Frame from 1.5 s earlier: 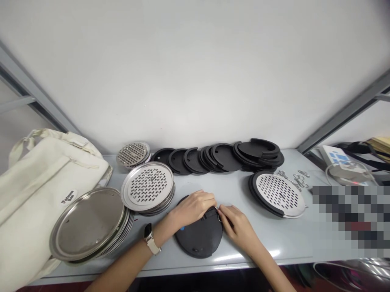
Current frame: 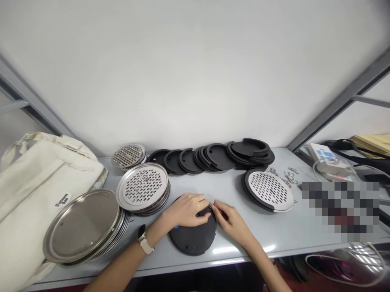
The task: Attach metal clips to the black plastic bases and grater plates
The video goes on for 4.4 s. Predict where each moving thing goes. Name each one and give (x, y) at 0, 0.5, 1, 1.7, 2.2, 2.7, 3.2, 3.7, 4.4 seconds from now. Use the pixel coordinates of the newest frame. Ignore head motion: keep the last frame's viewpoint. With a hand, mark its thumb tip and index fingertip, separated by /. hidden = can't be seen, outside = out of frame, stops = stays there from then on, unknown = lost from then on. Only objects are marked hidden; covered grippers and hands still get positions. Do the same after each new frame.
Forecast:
left hand: (208, 213)/(203, 211) (208, 213)/(208, 209) (207, 207)/(205, 209) (207, 207)/(206, 208) (209, 204)/(210, 205) (211, 207)/(212, 207) (209, 214)/(201, 212) (207, 217)/(204, 214) (208, 217)/(204, 214)

